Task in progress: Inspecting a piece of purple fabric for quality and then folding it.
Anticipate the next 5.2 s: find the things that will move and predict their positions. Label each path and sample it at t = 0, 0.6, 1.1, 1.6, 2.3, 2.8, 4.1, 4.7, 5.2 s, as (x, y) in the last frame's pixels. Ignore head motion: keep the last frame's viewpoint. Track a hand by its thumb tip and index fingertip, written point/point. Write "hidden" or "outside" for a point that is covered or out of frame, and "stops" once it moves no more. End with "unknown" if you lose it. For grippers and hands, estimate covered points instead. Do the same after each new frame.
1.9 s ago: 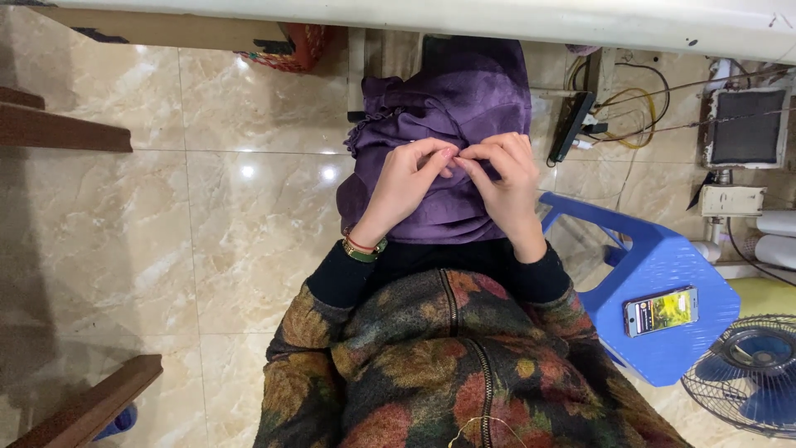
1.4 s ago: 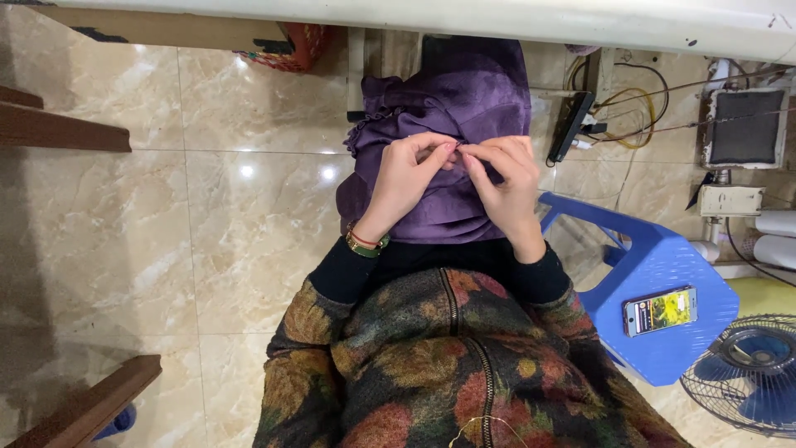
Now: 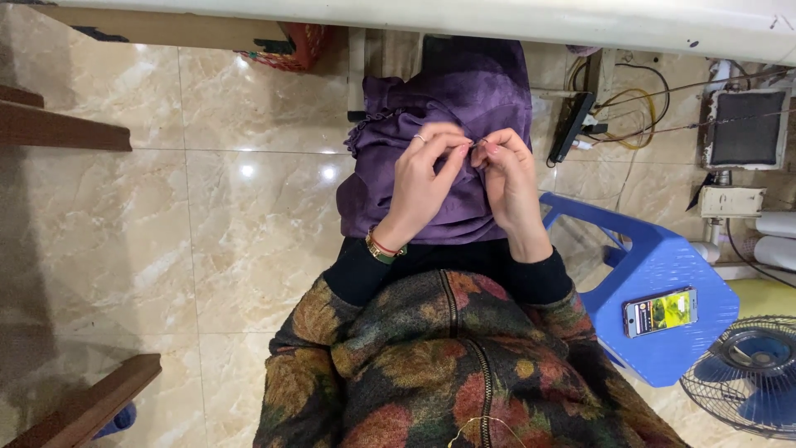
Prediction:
left hand: (463, 148)/(469, 144) (464, 145)/(471, 146) (463, 148)/(468, 148) (460, 146)/(465, 146) (462, 144)/(467, 144) (462, 143)/(466, 142) (457, 139)/(463, 128) stops
right hand: (488, 144)/(485, 145) (486, 144)/(492, 146) (487, 141)/(491, 144) (488, 140)/(496, 133) (484, 125)/(500, 133) (498, 115)/(510, 117) (510, 133)/(509, 132) (515, 131)/(509, 122) (499, 152)/(489, 159)

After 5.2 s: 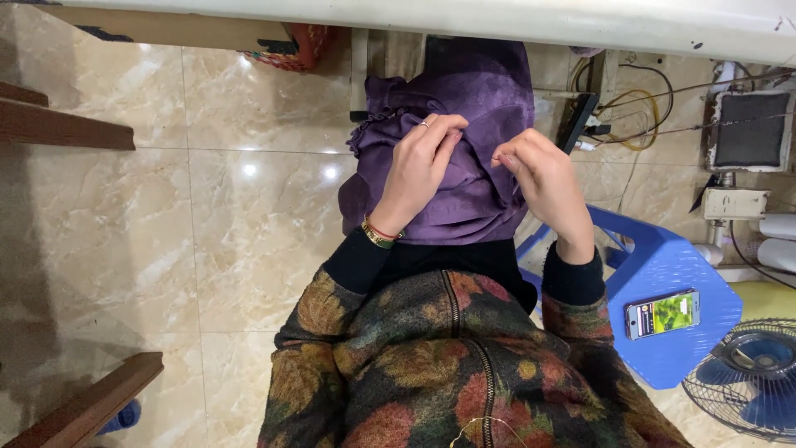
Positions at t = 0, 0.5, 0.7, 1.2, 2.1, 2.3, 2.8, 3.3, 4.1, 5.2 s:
purple satin fabric: (465, 143) (465, 143) (465, 143) (465, 143) (465, 143) (465, 143) (465, 143) (465, 143) (452, 151) (518, 138)
left hand: (459, 134)/(469, 126) (466, 139)/(471, 140) (465, 136)/(468, 136) (469, 142)/(470, 144) (468, 143)/(471, 144) (468, 140)/(471, 140) (473, 136)/(476, 137) (501, 156)/(503, 156) (412, 116)/(386, 89) (491, 209)/(456, 168)
right hand: (501, 153)/(491, 160) (511, 155)/(500, 169) (509, 157)/(500, 170) (521, 447)/outside (477, 445)/(441, 439) outside outside/(392, 442) (512, 161)/(510, 162) (621, 126)/(626, 140) (739, 56)/(694, 58)

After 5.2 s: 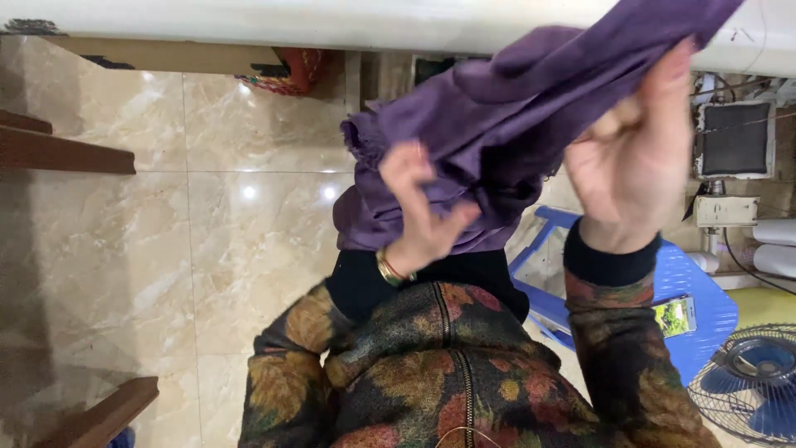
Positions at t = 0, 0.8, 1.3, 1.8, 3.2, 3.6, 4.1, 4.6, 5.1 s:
purple satin fabric: (479, 137) (457, 160) (447, 159) (445, 157) (438, 164) (439, 163) (443, 165) (444, 167) (411, 184)
left hand: (470, 212)/(437, 175) (382, 199)/(381, 199) (411, 198)/(394, 183) (388, 177)/(391, 188) (343, 218)/(359, 224) (327, 208)/(359, 209) (333, 198)/(352, 193) (275, 208)/(280, 204) (335, 307)/(374, 293)
right hand: (671, 59)/(634, 62) (574, 116)/(567, 149) (491, 159)/(516, 128) (533, 93)/(540, 100) (595, 55)/(584, 72) (601, 67)/(593, 81) (595, 71)/(586, 91) (595, 74)/(584, 89) (568, 74)/(561, 74)

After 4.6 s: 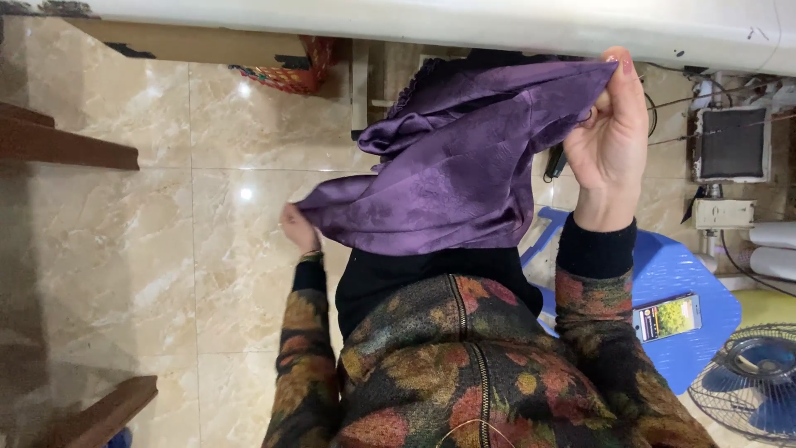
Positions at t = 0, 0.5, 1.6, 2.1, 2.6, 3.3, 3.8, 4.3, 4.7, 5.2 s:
purple satin fabric: (458, 159) (434, 169) (448, 169) (444, 167) (440, 165) (434, 172) (435, 168) (431, 166) (447, 158) (450, 152)
left hand: (285, 202)/(290, 199) (364, 286)/(402, 273) (434, 155)/(399, 113) (391, 131)/(388, 108) (296, 125)/(311, 149) (279, 250)/(284, 266) (326, 214)/(346, 215) (331, 183)/(362, 194) (357, 218)/(361, 224) (411, 179)/(409, 182)
right hand: (620, 60)/(609, 75) (593, 60)/(586, 61) (537, 102)/(529, 109) (532, 104)/(523, 104) (525, 100)/(516, 101) (521, 94)/(510, 94) (525, 93)/(517, 94) (545, 71)/(533, 66) (571, 32)/(574, 40) (579, 27)/(577, 19)

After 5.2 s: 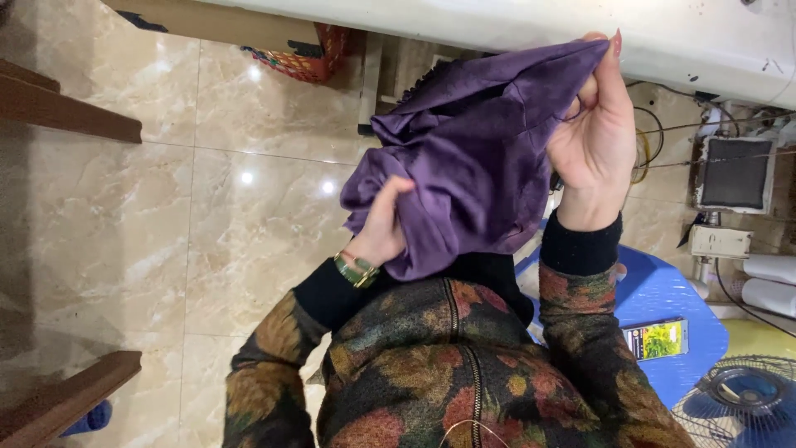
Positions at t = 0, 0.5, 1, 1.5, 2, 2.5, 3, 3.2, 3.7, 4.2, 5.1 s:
purple satin fabric: (460, 162) (461, 163) (458, 165) (461, 163) (456, 171) (457, 158) (457, 166) (455, 161) (449, 175) (453, 166) (450, 167)
left hand: (417, 184)/(415, 186) (448, 215)/(460, 219) (407, 230)/(427, 227) (407, 180)/(430, 176) (420, 263)/(435, 265) (388, 186)/(396, 181) (430, 203)/(455, 201) (404, 191)/(408, 189) (444, 204)/(473, 212) (431, 199)/(438, 198) (435, 197)/(450, 204)
right hand: (605, 49)/(604, 41) (589, 44)/(592, 40) (599, 40)/(599, 37) (601, 46)/(602, 39) (602, 49)/(606, 40) (606, 52)/(613, 41) (595, 53)/(581, 41) (562, 53)/(549, 58) (507, 63)/(511, 81) (564, 159)/(533, 160) (462, 213)/(462, 185)

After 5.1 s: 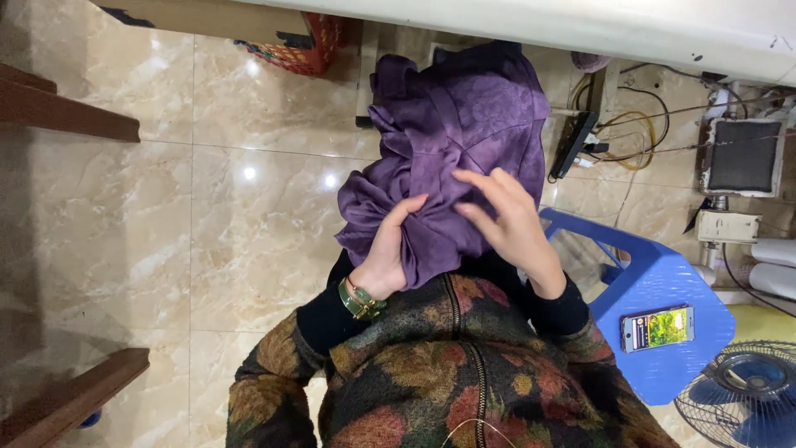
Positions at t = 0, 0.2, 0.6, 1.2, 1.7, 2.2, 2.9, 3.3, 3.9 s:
purple satin fabric: (445, 159) (447, 160) (444, 164) (457, 147) (464, 157) (463, 154) (456, 156) (457, 155) (463, 147)
left hand: (431, 191)/(447, 198) (430, 186)/(447, 192) (443, 204)/(462, 213) (480, 153)/(495, 141) (471, 171)/(487, 177) (480, 169)/(490, 171) (474, 188)/(472, 181) (477, 181)/(472, 173) (497, 181)/(481, 161)
right hand: (459, 207)/(458, 178) (460, 190)/(460, 185) (463, 214)/(457, 185) (577, 169)/(594, 174) (540, 204)/(516, 190) (542, 202)/(532, 200) (524, 210)/(520, 206) (525, 206)/(518, 204) (536, 192)/(534, 180)

